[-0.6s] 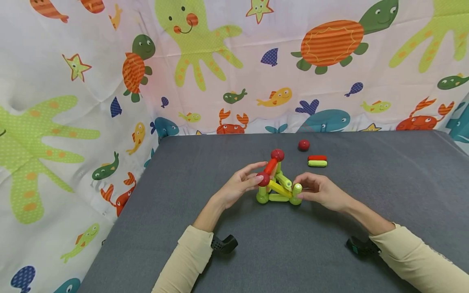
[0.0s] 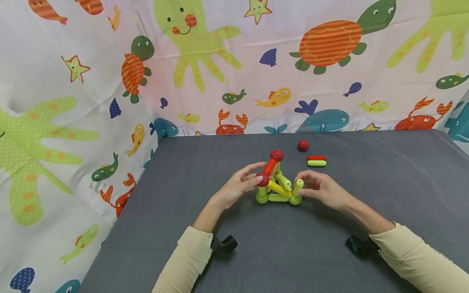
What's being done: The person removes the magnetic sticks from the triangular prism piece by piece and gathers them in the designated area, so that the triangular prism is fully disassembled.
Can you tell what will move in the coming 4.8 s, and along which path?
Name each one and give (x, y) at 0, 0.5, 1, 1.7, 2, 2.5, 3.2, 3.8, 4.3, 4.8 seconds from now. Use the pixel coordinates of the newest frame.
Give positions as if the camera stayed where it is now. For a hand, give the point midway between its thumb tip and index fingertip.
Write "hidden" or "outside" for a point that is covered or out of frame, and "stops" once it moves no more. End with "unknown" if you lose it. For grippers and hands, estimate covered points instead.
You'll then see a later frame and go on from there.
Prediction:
light green magnetic stick: (298, 187) (298, 186) (302, 177) (318, 168) (325, 167) (326, 167) (316, 167) stops
right hand: (298, 187) (299, 186) (302, 176) (318, 162) (327, 160) (330, 160) (326, 161) (330, 161) (327, 159) (326, 158)

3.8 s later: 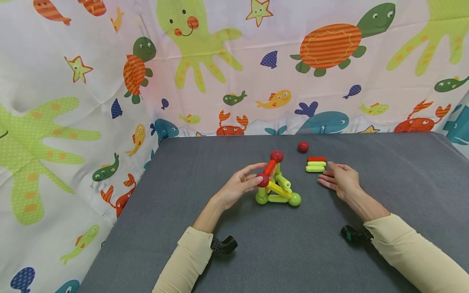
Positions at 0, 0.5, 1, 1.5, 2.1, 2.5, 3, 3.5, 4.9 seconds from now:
right hand: (330, 162) (327, 161) (326, 160) (316, 154) (298, 148) (284, 147) (276, 155) stops

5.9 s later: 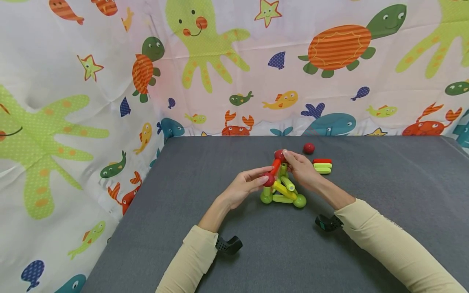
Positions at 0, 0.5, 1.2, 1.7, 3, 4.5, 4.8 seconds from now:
red magnetic ball: (280, 155) (280, 154) (291, 148) (299, 145) (328, 142) (318, 149) (318, 149)
right hand: (281, 153) (281, 151) (292, 145) (302, 141) (330, 138) (319, 145) (321, 143)

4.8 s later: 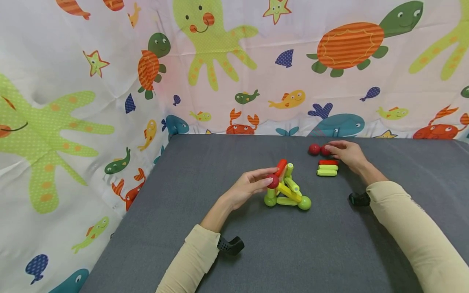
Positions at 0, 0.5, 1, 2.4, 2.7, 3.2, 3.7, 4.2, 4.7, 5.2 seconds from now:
red magnetic stick: (281, 168) (281, 168) (281, 168) (281, 168) (281, 168) (281, 167) (281, 168) (282, 169) (289, 162) (299, 159)
right hand: (327, 144) (342, 137) (347, 138) (295, 152) (289, 152) (285, 156) (285, 160) (285, 161) (292, 154) (304, 151)

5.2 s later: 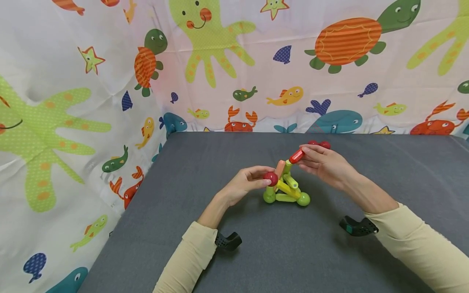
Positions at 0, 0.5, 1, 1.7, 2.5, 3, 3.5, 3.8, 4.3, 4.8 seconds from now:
red magnetic stick: (297, 156) (311, 160) (324, 167) (330, 172) stops
right hand: (302, 148) (317, 152) (331, 160) (336, 167) (334, 170) (337, 169) (330, 169) (326, 171) (318, 170) (308, 159)

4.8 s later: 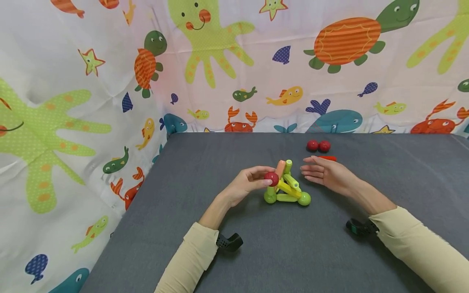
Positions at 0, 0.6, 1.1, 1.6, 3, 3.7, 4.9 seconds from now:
light green magnetic stick: (288, 167) (288, 167) (288, 167) (287, 166) (289, 161) (289, 160) (304, 155)
right hand: (308, 159) (300, 154) (293, 154) (287, 164) (290, 157) (289, 157) (305, 149)

